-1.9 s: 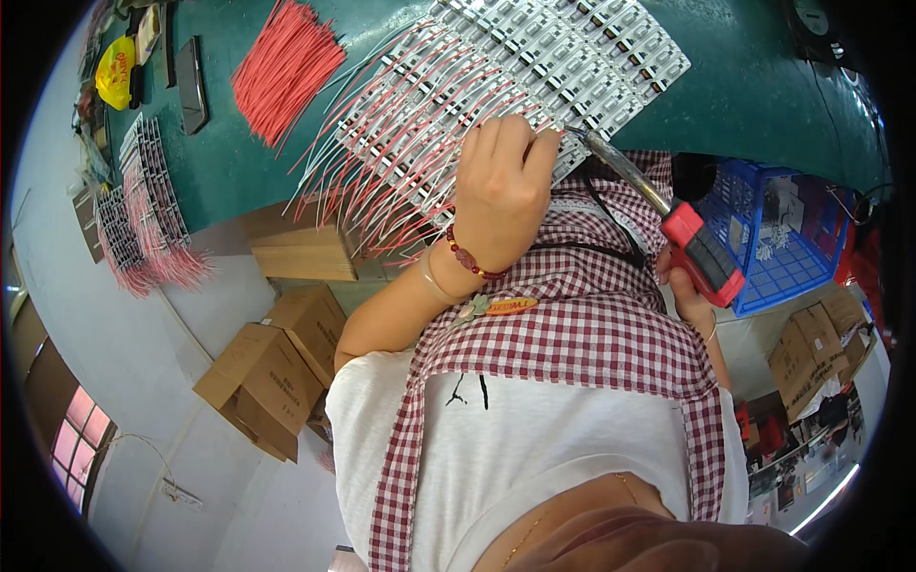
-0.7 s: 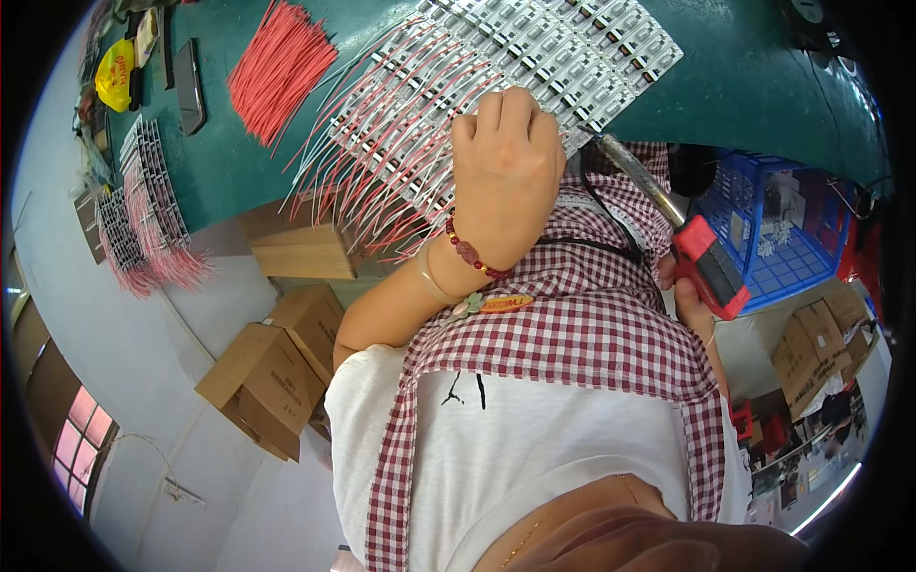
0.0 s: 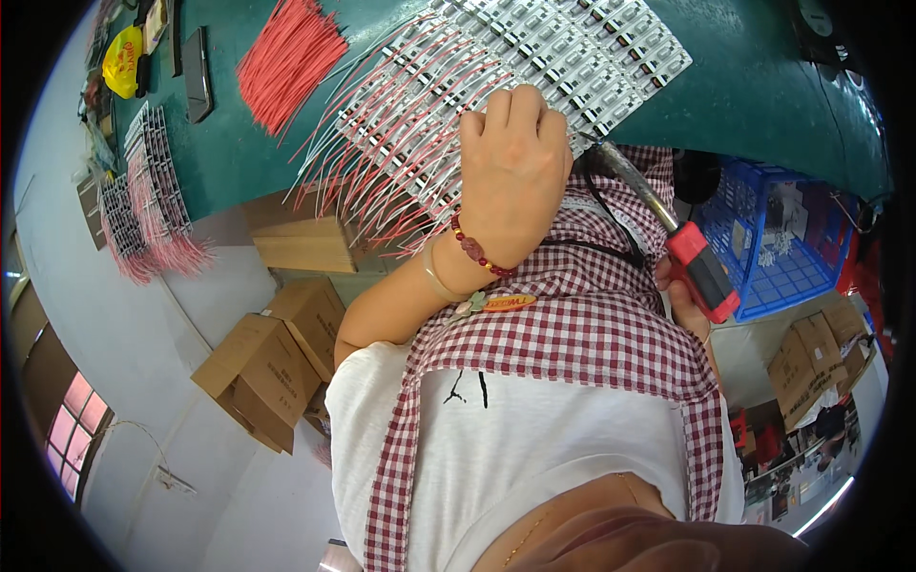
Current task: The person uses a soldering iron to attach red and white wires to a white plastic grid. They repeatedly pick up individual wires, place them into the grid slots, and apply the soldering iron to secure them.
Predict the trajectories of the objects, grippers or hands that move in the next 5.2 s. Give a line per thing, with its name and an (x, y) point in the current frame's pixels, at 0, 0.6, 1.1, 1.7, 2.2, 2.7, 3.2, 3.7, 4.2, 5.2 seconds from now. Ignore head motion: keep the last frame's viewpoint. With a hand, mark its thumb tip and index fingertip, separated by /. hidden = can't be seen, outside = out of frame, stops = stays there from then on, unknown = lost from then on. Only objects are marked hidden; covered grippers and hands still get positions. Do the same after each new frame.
red soldering gun: (694, 257) (727, 253) hidden hidden (711, 245) (695, 245) (695, 251) (697, 252) (701, 253) (736, 73)
left hand: (556, 137)/(551, 133) (548, 140)/(542, 127) (305, 55)/(296, 52) (366, 61)/(362, 52) (555, 152)/(554, 150) (551, 148)/(550, 145) (552, 147)/(550, 144) (553, 145)/(552, 141) (554, 144)/(553, 143) outside
right hand: (653, 272)/(664, 266) (701, 287)/(685, 244) (885, 281)/(885, 235) unknown

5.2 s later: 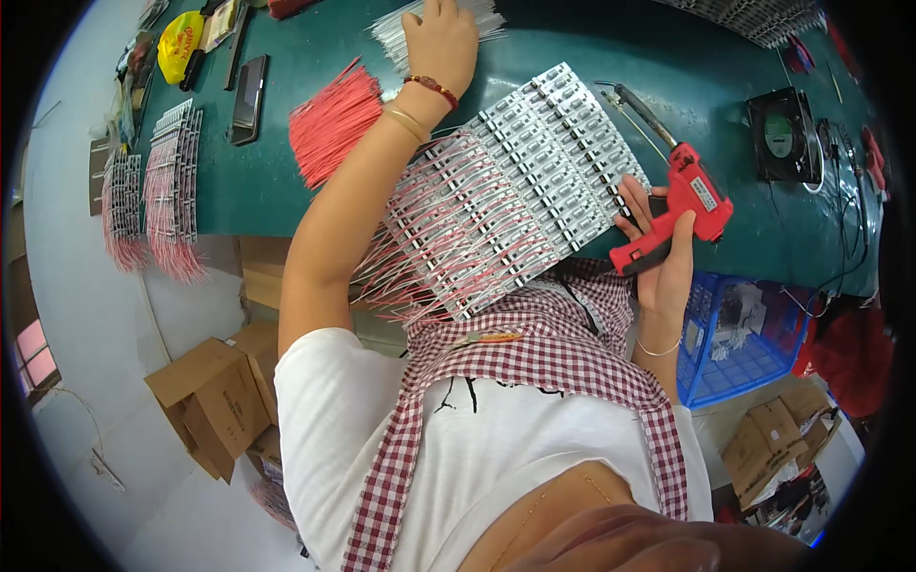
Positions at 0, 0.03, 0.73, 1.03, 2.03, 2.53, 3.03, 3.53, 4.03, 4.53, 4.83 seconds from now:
red soldering gun: (690, 193) (691, 193) (689, 205) (699, 211) (642, 195) (648, 204) (652, 198) (684, 203) (672, 219) (667, 224) (681, 230)
white plastic grid panel: (512, 193) (512, 193) (517, 195) (513, 197) (508, 219) stops
small bunch of white wires: (449, 29) (448, 28) (455, 57) (455, 42) (413, 147) (414, 150) (413, 148) (413, 148) (419, 161) (419, 160) (420, 149)
left hand: (465, 25)/(458, 26) (464, 25)/(457, 26) (445, 31)/(463, 25) (463, 35)/(478, 31) (495, 129)/(518, 110) (496, 131)/(518, 112) (497, 131)/(518, 112) (503, 131)/(520, 111) (510, 143)/(530, 124) stops
right hand: (693, 207)/(655, 186) (693, 208)/(656, 188) (691, 223)/(655, 201) (704, 235)/(667, 207) (614, 237)/(622, 243) (615, 247)/(627, 237) (621, 239)/(631, 243) (657, 245)/(652, 241) (647, 255)/(638, 271) (635, 262)/(640, 266) (649, 268)/(646, 274)

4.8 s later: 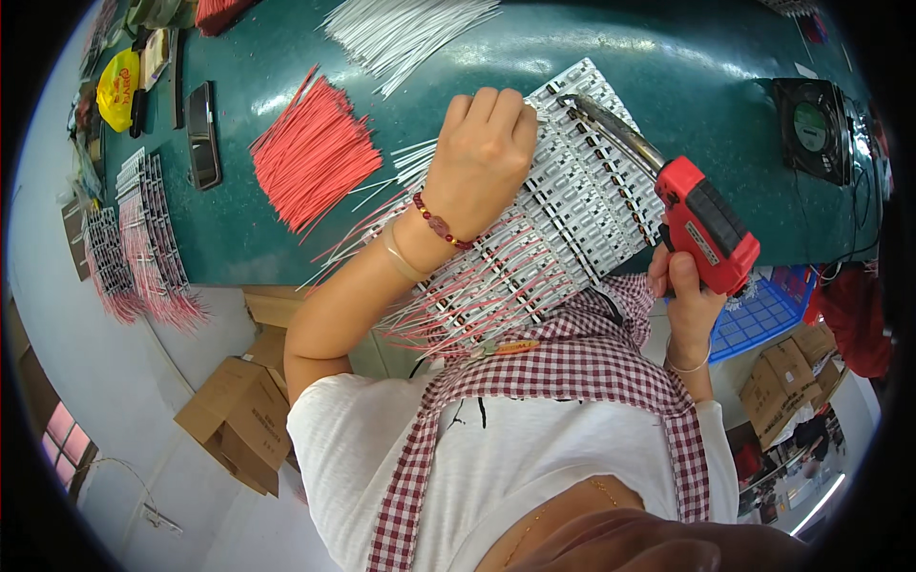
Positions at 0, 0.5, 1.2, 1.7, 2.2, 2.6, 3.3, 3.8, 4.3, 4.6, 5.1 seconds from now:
red soldering gun: (696, 212) (675, 221) (694, 227) (692, 235) (683, 240) (681, 239) (683, 247) (685, 252) (684, 261) (678, 261) (683, 267)
small bunch of white wires: (417, 157) (430, 183) (430, 185) (437, 188) (438, 189) (439, 189) hidden hidden hidden hidden hidden
left hand: (516, 134)/(530, 112) (526, 148)/(542, 125) (527, 148)/(541, 127) (530, 161)/(548, 136) (533, 163)/(548, 141) (534, 162)/(550, 141) (538, 175)/(557, 154) (541, 176)/(559, 156) (544, 192)/(563, 168) stops
right hand: (668, 252)/(664, 256) (647, 261)/(654, 255) (664, 266)/(662, 252) (674, 273)/(666, 246) (655, 273)/(655, 276) (653, 272)/(654, 267) (665, 282)/(660, 254) (667, 288)/(664, 247) (671, 297)/(662, 258) (659, 295)/(656, 264) (657, 298)/(652, 286)

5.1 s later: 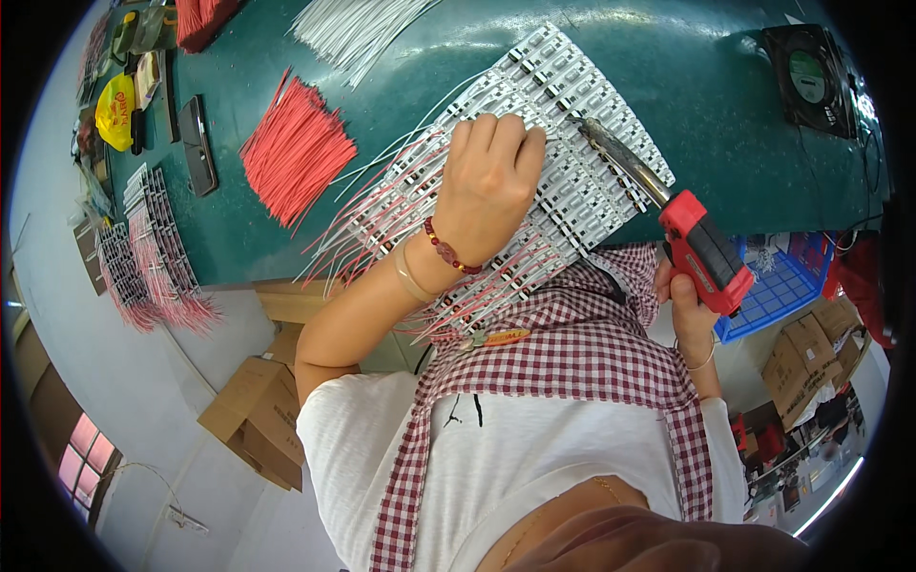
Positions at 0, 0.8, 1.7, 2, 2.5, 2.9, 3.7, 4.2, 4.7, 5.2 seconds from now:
red soldering gun: (696, 239) (687, 245) (702, 252) (688, 250) (688, 250) (696, 252) (690, 246) (694, 249) (679, 247) (679, 246)
left hand: (526, 155)/(540, 132) (533, 171)/(553, 145) (536, 164)/(553, 143) (540, 175)/(557, 151) (537, 169)/(555, 149) (535, 165)/(550, 149) (535, 164)/(551, 146) (542, 176)/(559, 157) stops
right hand: (667, 276)/(661, 262) (658, 281)/(657, 260) (684, 292)/(672, 252) (668, 288)/(666, 248) (660, 283)/(661, 259) (671, 291)/(664, 264) (663, 279)/(657, 264) (676, 287)/(670, 237) (655, 280)/(652, 264) (652, 281)/(652, 262)

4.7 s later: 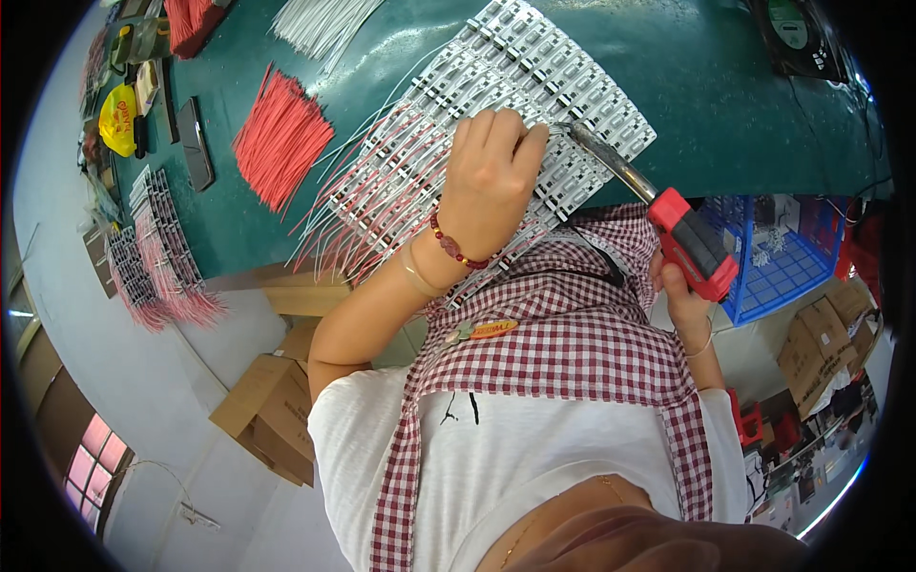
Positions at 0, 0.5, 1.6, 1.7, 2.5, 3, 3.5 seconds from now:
red soldering gun: (681, 230) (682, 230) (688, 242) (684, 241) (689, 242) (699, 249) (685, 249)
left hand: (526, 150)/(544, 132) (525, 149)/(543, 131) (535, 160)/(554, 142) (535, 160)/(553, 142) (535, 156)/(550, 142) (542, 166)/(557, 148) (544, 163)/(560, 148)
right hand: (656, 267)/(654, 250) (653, 268)/(653, 248) (667, 280)/(665, 243) (660, 277)/(659, 252) (659, 273)/(660, 260) (673, 283)/(666, 268) (660, 280)/(660, 265)

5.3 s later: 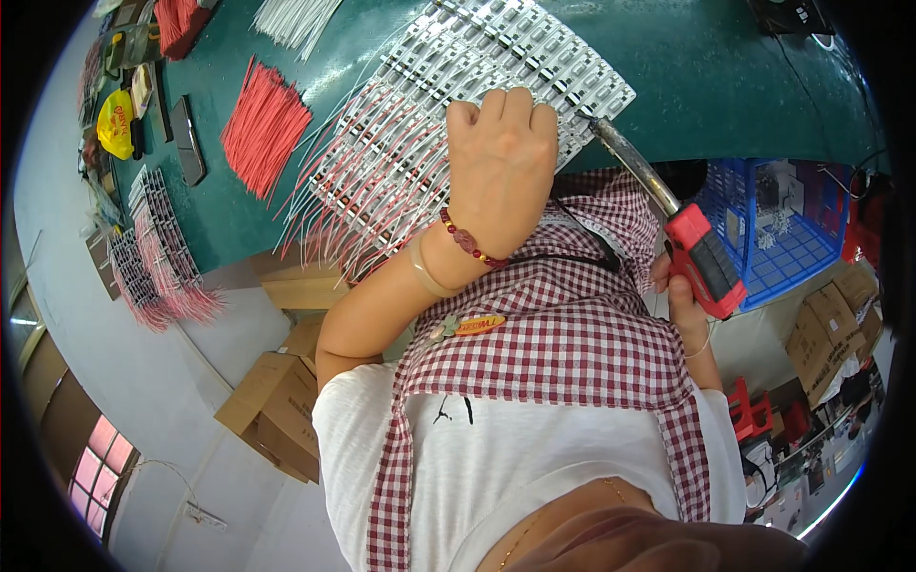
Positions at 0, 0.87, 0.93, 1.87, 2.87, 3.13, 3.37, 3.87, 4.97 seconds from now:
red soldering gun: (696, 246) (707, 241) (708, 239) (757, 207) (688, 244) (692, 250) (691, 248) (694, 250) (751, 140)
right hand: (662, 278)/(657, 263) (679, 273)/(666, 261) (684, 274)/(671, 249) (741, 241)/(716, 188) (660, 274)/(653, 261) (662, 276)/(654, 261) (657, 278)/(653, 262) (662, 278)/(657, 264) (760, 177)/(714, 135)

